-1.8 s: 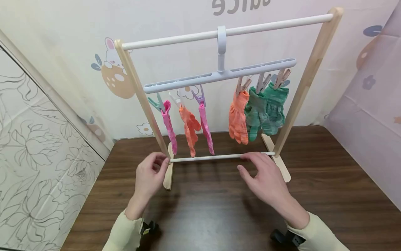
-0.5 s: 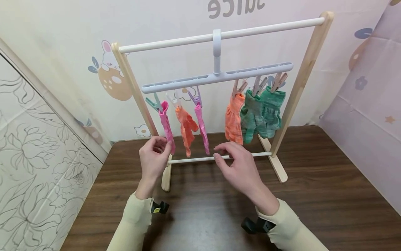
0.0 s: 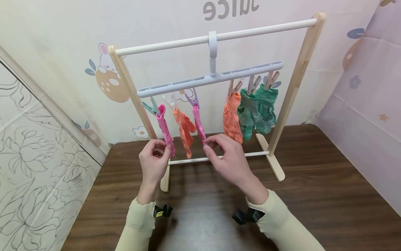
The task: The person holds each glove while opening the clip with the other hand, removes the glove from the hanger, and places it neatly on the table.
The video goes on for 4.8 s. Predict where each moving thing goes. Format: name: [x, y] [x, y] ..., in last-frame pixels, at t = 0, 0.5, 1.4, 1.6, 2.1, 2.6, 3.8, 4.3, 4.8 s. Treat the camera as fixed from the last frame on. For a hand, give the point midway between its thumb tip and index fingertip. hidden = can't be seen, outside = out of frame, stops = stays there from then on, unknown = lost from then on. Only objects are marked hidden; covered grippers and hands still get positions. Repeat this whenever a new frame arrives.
pink glove: [165, 130] [168, 131] [163, 121] [164, 120] [162, 119] hidden [175, 152] [170, 145] [173, 151]
pale blue clip hanger: [213, 78] [213, 78] [213, 78] [213, 78] [214, 78] [216, 77] [221, 77] [225, 77] [225, 77]
left hand: [173, 145] [176, 146] [179, 149] [180, 151] [181, 151] [182, 151] [175, 138] [172, 137] [172, 143]
right hand: [210, 146] [190, 131] [163, 112] [160, 112] [160, 112] [159, 113] [164, 113] stops

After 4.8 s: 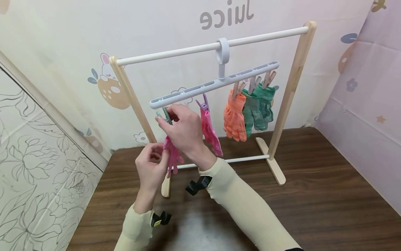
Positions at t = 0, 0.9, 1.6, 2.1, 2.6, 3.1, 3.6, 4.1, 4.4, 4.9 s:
pink glove: [172, 155] [188, 171] [170, 195] [165, 200] [164, 202] [164, 201] [161, 199] stops
pale blue clip hanger: [221, 82] [228, 81] stops
left hand: [171, 148] [166, 174] [159, 188] [156, 192] [153, 199] [152, 199] [154, 189] [174, 166] [191, 155] [204, 147]
right hand: [166, 116] [167, 114] [167, 113] [168, 112] [170, 112] [171, 112] [175, 111] [187, 110] [193, 107] [193, 107]

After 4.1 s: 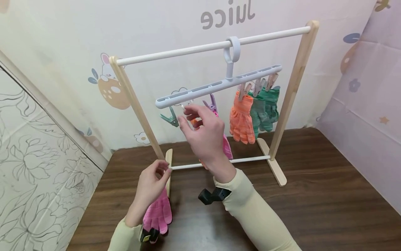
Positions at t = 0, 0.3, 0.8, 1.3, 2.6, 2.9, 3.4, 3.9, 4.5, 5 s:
orange glove: [196, 125] [196, 125] [196, 125] [192, 120] [198, 151] [200, 157] [202, 163] [198, 159] [197, 155] [195, 158]
left hand: [175, 169] [193, 157] [206, 149] [207, 145] [200, 136] [201, 141] [204, 145] [200, 144] [197, 145] [192, 150]
right hand: [187, 112] [194, 109] [194, 108] [191, 105] [190, 104] [190, 104] [190, 103] stops

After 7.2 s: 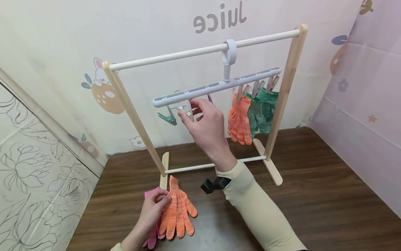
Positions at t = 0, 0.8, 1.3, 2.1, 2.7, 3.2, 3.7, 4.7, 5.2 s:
orange glove: [177, 209] [175, 211] [168, 213] stops
pink glove: hidden hidden hidden [212, 138] [212, 138] [212, 138] [212, 138] [200, 141] [195, 136]
left hand: [177, 196] [172, 200] [170, 194] [178, 184] [177, 183] [182, 180] [199, 169] [216, 142] [211, 141]
right hand: [189, 107] [189, 107] [190, 109] [211, 110] [223, 105] [218, 106] [213, 107] [203, 108] [203, 108]

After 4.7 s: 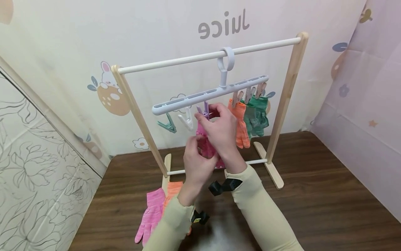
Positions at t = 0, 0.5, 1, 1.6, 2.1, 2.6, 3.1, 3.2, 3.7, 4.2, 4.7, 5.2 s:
pink glove: [206, 142] [203, 137] [201, 134] [202, 137] [204, 148] [204, 164] [204, 181] [202, 184] [205, 198] [204, 204] [203, 208] [202, 209]
left hand: [218, 144] [214, 143] [210, 142] [208, 144] [206, 148] [207, 163] [208, 177] [207, 180] [209, 192] [201, 195] [197, 200] [196, 203]
right hand: [207, 110] [207, 111] [207, 107] [208, 108] [208, 106] [206, 108] [205, 108] [204, 109] [204, 109] [204, 108] [204, 110] [212, 119]

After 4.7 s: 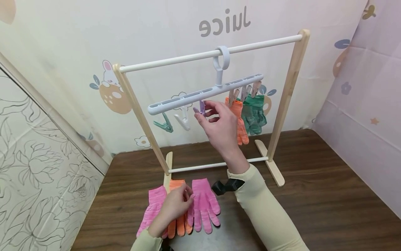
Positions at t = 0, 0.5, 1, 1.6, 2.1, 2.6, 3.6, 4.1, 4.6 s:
orange glove: [240, 122] [240, 122] [240, 122] [228, 123] [227, 128] [231, 132] [233, 134] [230, 147] [232, 148]
left hand: [198, 198] [198, 200] [197, 197] [197, 193] [196, 186] [199, 169] [230, 118] [242, 105] [245, 103]
right hand: [205, 108] [213, 117] [247, 119] [243, 126] [243, 133] [242, 138] [241, 142] stops

